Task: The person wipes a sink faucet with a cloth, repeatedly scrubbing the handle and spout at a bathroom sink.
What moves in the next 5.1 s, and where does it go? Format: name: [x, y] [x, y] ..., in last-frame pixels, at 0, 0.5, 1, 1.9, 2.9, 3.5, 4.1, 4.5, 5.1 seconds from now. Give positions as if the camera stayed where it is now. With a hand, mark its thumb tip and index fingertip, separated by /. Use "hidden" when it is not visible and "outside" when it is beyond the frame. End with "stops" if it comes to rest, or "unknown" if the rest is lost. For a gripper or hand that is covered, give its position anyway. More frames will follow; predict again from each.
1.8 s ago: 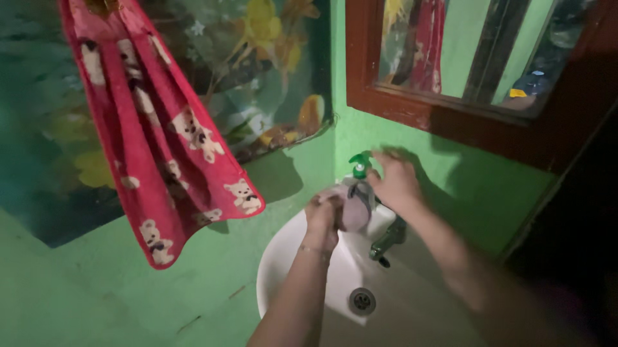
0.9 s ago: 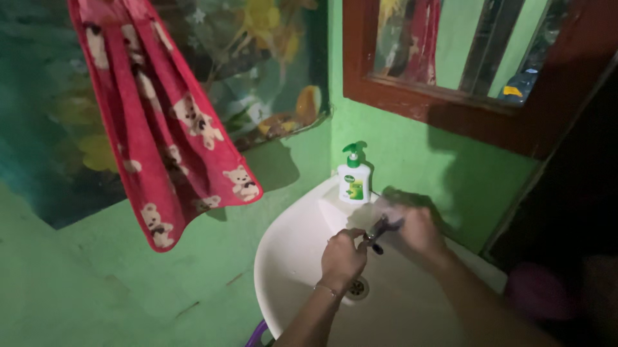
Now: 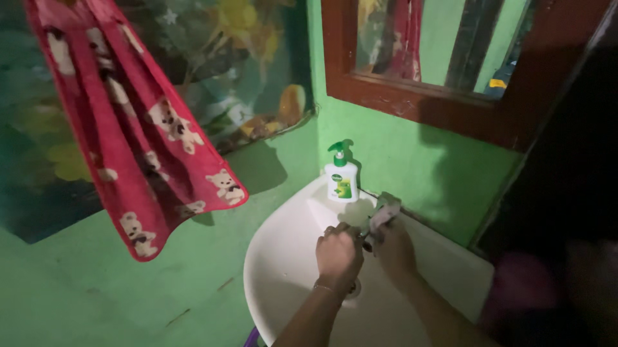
gray cloth with dark trim: [384, 214] [381, 229] [379, 223] [389, 235] [382, 210] [382, 209] [382, 210] [381, 215] [381, 215]
left hand: [359, 237]/[358, 236] [356, 240]/[357, 232] [377, 251]/[352, 211] [377, 253]/[355, 214] [377, 256]/[353, 215] [377, 256]/[353, 217] [377, 258]/[358, 231] [378, 258]/[354, 216] [381, 257]/[354, 214]
right hand: [381, 229]/[380, 221] [387, 233]/[383, 222] [383, 226]/[383, 217] [395, 241]/[396, 227] [395, 225]/[390, 205] [390, 219]/[385, 208] [389, 224]/[386, 211] [388, 229]/[388, 212] [391, 224]/[387, 212]

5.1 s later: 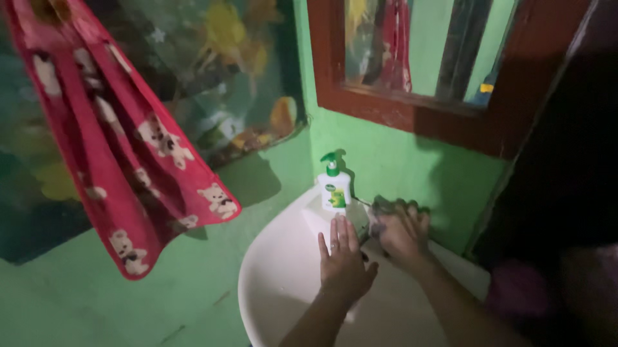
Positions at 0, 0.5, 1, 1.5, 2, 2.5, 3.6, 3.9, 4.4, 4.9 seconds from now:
gray cloth with dark trim: [376, 222] [414, 231] [378, 234] [361, 240] [356, 285] [335, 279] [316, 183] [333, 251] [354, 270] [354, 279]
left hand: [376, 265]/[348, 222] [374, 269]/[344, 224] [351, 283]/[325, 235] [342, 284]/[318, 240] [341, 275]/[309, 237] [312, 255]/[326, 251] [311, 177]/[307, 174] [323, 230]/[326, 233] [349, 250]/[351, 244] [349, 259]/[352, 251]
right hand: [385, 231]/[381, 219] [409, 230]/[409, 220] [370, 241]/[377, 238] [366, 253]/[357, 237] [360, 273]/[353, 272] [361, 225]/[363, 218] [347, 175]/[319, 153] [356, 199]/[358, 204] [365, 224]/[370, 227] [373, 221]/[375, 223]

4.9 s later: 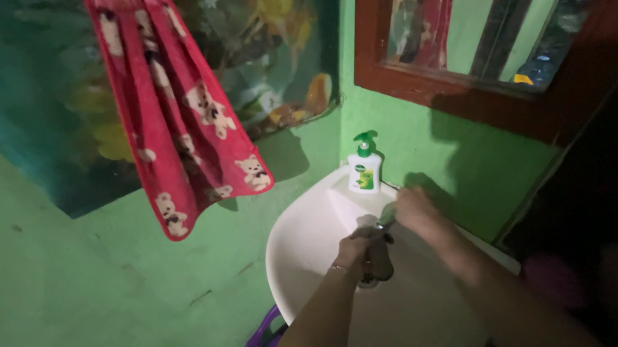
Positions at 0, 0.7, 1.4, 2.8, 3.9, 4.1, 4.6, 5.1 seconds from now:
gray cloth with dark trim: [377, 258] [378, 277] [379, 277] outside [457, 340] outside [482, 276] [437, 242]
left hand: [373, 239]/[376, 231] [375, 245]/[368, 236] [365, 245]/[376, 256] [372, 286]/[364, 282] [392, 328]/[373, 284] [392, 333]/[372, 285] [380, 336]/[356, 294] [377, 324]/[354, 283]
right hand: [398, 204]/[399, 206] [365, 282]/[359, 273] [379, 271]/[376, 267] outside outside outside [479, 294]/[468, 282] [437, 246]/[414, 231]

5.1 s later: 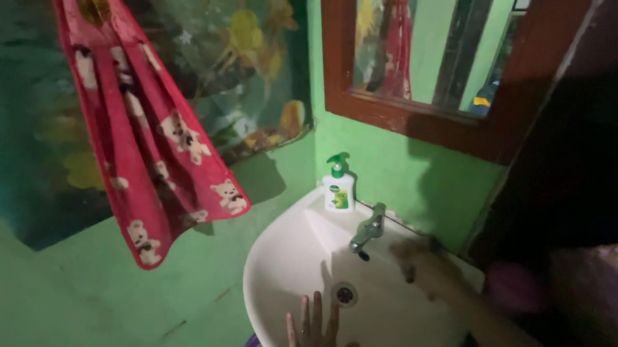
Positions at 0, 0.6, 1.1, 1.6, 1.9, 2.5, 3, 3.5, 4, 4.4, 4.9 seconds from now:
gray cloth with dark trim: [409, 255] [402, 228] [390, 242] [342, 229] [376, 246] [344, 223] [323, 213] [331, 219] [335, 231] [343, 240] [281, 247]
white soap bottle with green pump: [338, 190] [338, 190] [338, 182] [330, 185] [325, 194] [301, 224] [284, 239] [277, 240] [281, 237] [283, 228] [250, 213]
left hand: [357, 340]/[332, 300] [339, 245]/[315, 218] [354, 193]/[321, 173] [346, 189]/[315, 181] [341, 201]/[310, 191] [318, 229]/[284, 220] [302, 246]/[267, 237] [298, 249]/[263, 237] [298, 246]/[265, 235] [299, 235]/[265, 224] [266, 219]/[224, 209]
right hand: [409, 260]/[388, 246] [404, 220]/[403, 220] [379, 228]/[373, 230] [351, 256]/[348, 251] [360, 262]/[356, 257] [335, 213]/[340, 210] [327, 227]/[332, 227] [334, 217]/[332, 218] [337, 230]/[339, 229] [340, 232]/[337, 227] [269, 279]/[256, 279]

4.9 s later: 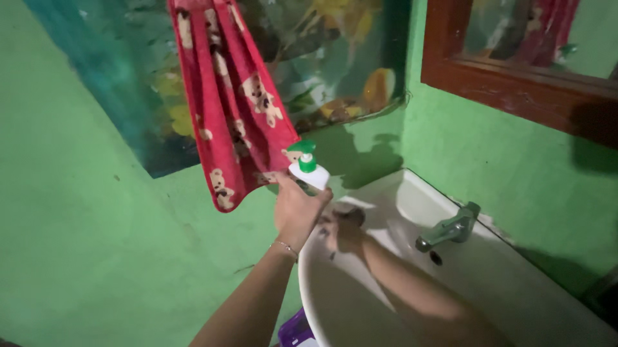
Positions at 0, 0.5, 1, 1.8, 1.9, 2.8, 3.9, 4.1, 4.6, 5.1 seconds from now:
gray cloth with dark trim: [344, 222] [332, 273] outside [490, 254] [486, 242] [375, 264] [389, 231] [391, 231] [356, 257] [411, 270]
white soap bottle with green pump: [308, 179] [328, 202] [400, 196] [444, 183] [442, 183] [440, 191] stops
left hand: [327, 189]/[290, 172] [346, 212]/[313, 192] [418, 213]/[386, 190] [460, 197]/[430, 174] [460, 196]/[433, 173] [372, 251]/[385, 243] [416, 253]/[407, 235] [403, 238]/[398, 230] [363, 222]/[359, 223] [402, 242]/[404, 247]
right hand: [325, 249]/[315, 246] [334, 289]/[321, 286] outside [495, 265]/[490, 255] [489, 264]/[484, 252] [419, 262]/[413, 215] [397, 264]/[392, 246] [413, 275]/[382, 251] [462, 254]/[454, 233] [454, 231]/[455, 233]

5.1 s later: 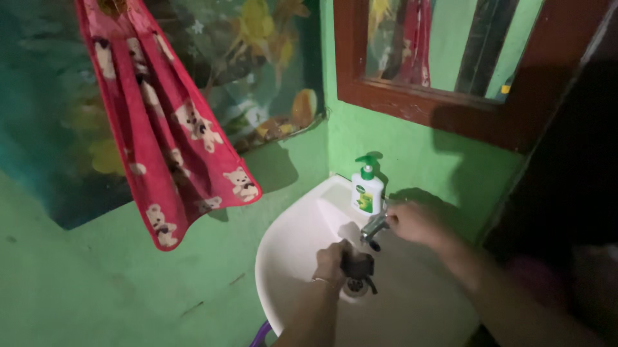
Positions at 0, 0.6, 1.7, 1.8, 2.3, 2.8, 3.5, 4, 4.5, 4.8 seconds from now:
gray cloth with dark trim: [357, 265] [370, 273] [355, 262] [354, 262] [357, 275] [357, 271] [341, 267] [325, 264] [355, 273] [352, 269]
left hand: [346, 242]/[348, 247] [351, 244]/[363, 248] [339, 231]/[348, 243] [339, 233]/[352, 242] [347, 243]/[351, 247] [349, 248]/[350, 247] [335, 248]/[339, 245] [324, 242]/[330, 243] [346, 240]/[352, 247] [347, 244]/[349, 240]
right hand: [385, 222]/[386, 225] [370, 242]/[365, 251] [359, 240]/[354, 246] [360, 243]/[356, 246] [369, 244]/[358, 243] [350, 154]/[349, 158] [354, 248]/[343, 245] [365, 249]/[359, 254] [385, 225]/[391, 235] [380, 223]/[391, 228]

